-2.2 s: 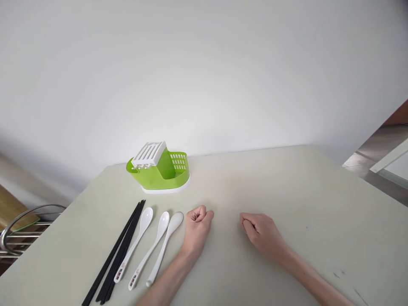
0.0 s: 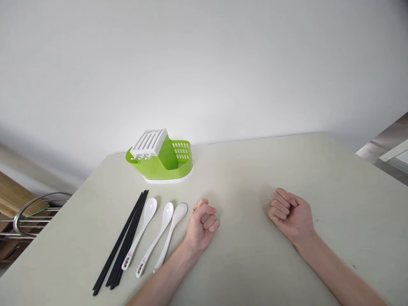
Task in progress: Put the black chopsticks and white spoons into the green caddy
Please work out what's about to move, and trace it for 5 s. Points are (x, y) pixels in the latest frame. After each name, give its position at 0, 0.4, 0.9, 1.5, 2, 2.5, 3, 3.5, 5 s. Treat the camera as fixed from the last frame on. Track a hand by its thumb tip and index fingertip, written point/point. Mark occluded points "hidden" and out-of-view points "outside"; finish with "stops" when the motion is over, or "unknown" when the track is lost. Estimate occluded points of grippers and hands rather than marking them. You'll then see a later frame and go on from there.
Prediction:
bunch of three white spoons: (157, 233) (157, 233) (157, 233) (157, 233) (157, 233) (162, 231) (168, 231) (235, 227) (288, 231)
left hand: (216, 212)/(197, 215) (219, 205)/(202, 217) (225, 228)/(204, 220) (232, 277)/(205, 284) (160, 232)/(155, 202) (169, 227)/(163, 194) (187, 227)/(178, 194) (247, 217)/(236, 194) (184, 223)/(179, 201)
right hand: (279, 199)/(295, 205) (281, 201)/(293, 206) (280, 202)/(294, 206) (293, 224)/(307, 236) (311, 242)/(317, 254) (312, 242)/(317, 252) (312, 242)/(317, 252) (314, 240)/(318, 250) (322, 238)/(316, 238)

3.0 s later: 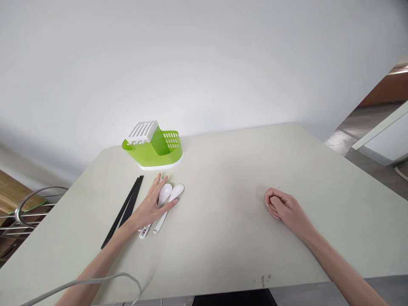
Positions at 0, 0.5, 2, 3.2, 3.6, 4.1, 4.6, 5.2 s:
green plastic utensil caddy: (153, 149) (153, 149) (153, 149) (153, 149) (153, 149) (172, 147) (219, 146) (219, 145)
bunch of three white spoons: (159, 205) (215, 200) (252, 197) stops
bundle of black chopsticks: (128, 212) (128, 212) (128, 212) (197, 217) stops
pair of black chopsticks: (120, 212) (120, 212) (120, 212) (187, 219) stops
left hand: (175, 200)/(167, 176) (224, 190)/(216, 174) (172, 195)/(167, 179) (206, 205)/(208, 186) (181, 171)/(175, 152) (199, 167)/(199, 148) (246, 170)/(258, 150) (176, 167)/(178, 166)
right hand: (268, 201)/(271, 207) (270, 200)/(272, 206) (276, 199)/(273, 200) stops

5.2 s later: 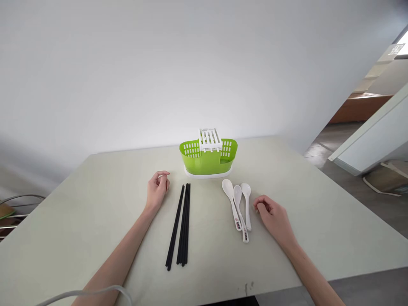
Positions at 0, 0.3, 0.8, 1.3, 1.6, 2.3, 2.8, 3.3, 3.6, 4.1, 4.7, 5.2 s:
left hand: (166, 176)/(169, 175) (168, 179)/(170, 178) (171, 180)/(175, 180) (172, 180)/(175, 180) (172, 181)/(176, 180) (173, 182)/(176, 182) (172, 183)/(176, 182) (172, 184)/(177, 183) (173, 184)/(178, 183) (179, 186)/(180, 183) (181, 198)/(185, 186) (181, 197)/(185, 187)

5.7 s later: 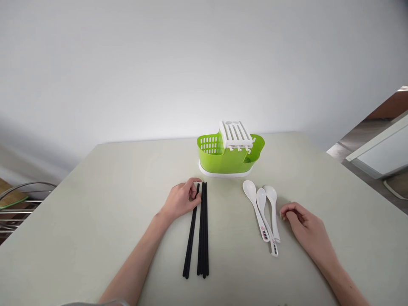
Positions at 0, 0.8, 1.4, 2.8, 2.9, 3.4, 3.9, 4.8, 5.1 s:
pair of black chopsticks: (192, 230) (191, 233) (187, 233) (192, 233) (192, 234) (179, 215) (167, 195) stops
left hand: (196, 195)/(202, 184) (195, 197)/(202, 186) (194, 200)/(203, 186) (195, 199)/(202, 186) (194, 199)/(202, 186) (193, 189)/(196, 182) (188, 184)/(192, 179) (190, 183)/(189, 176) (189, 182)/(185, 178)

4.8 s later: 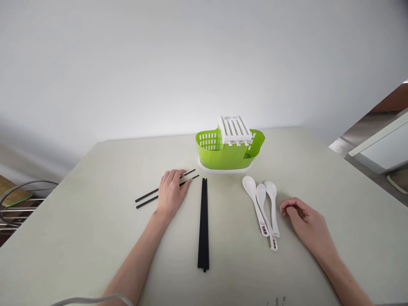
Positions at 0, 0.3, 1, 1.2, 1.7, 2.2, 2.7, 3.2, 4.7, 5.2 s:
pair of black chopsticks: (166, 189) (166, 189) (168, 188) (168, 187) (168, 183) (165, 186) (217, 210) (231, 219) (226, 211) (227, 212)
left hand: (189, 180)/(188, 173) (188, 179)/(184, 175) (188, 179)/(187, 180) (188, 178)/(186, 180) (187, 176)/(183, 179) (154, 149)/(152, 183) (205, 169)/(199, 198) (225, 195)/(224, 210) (201, 187)/(204, 194) (203, 188)/(202, 199)
right hand: (288, 209)/(282, 211) (288, 209)/(282, 211) (288, 209)/(282, 211) (288, 208)/(282, 211) (287, 209)/(280, 210) (287, 207)/(280, 208) (254, 253)/(228, 252) (272, 252)/(251, 260) (269, 241)/(250, 235) (267, 241)/(250, 236)

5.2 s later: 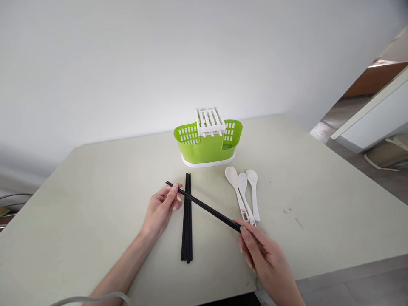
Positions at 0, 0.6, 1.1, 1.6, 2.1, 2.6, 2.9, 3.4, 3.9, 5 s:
pair of black chopsticks: (205, 207) (204, 206) (196, 206) (121, 124) (162, 121) (177, 123) (178, 122) (171, 125) stops
left hand: (179, 186)/(181, 197) (178, 185)/(183, 190) (165, 187)/(169, 187) (75, 119)/(82, 119) (146, 100)/(145, 107) (177, 107)/(170, 113) (178, 105)/(173, 113) (173, 118)/(166, 123) (187, 176)/(180, 170) (185, 194)/(184, 187)
right hand: (243, 230)/(230, 227) (242, 231)/(230, 226) (240, 234)/(227, 225) (240, 238)/(226, 232) (238, 237)/(224, 233) (237, 239)/(224, 234) (237, 239)/(224, 236) (237, 240)/(224, 236) (235, 240)/(225, 236) (232, 241)/(225, 236)

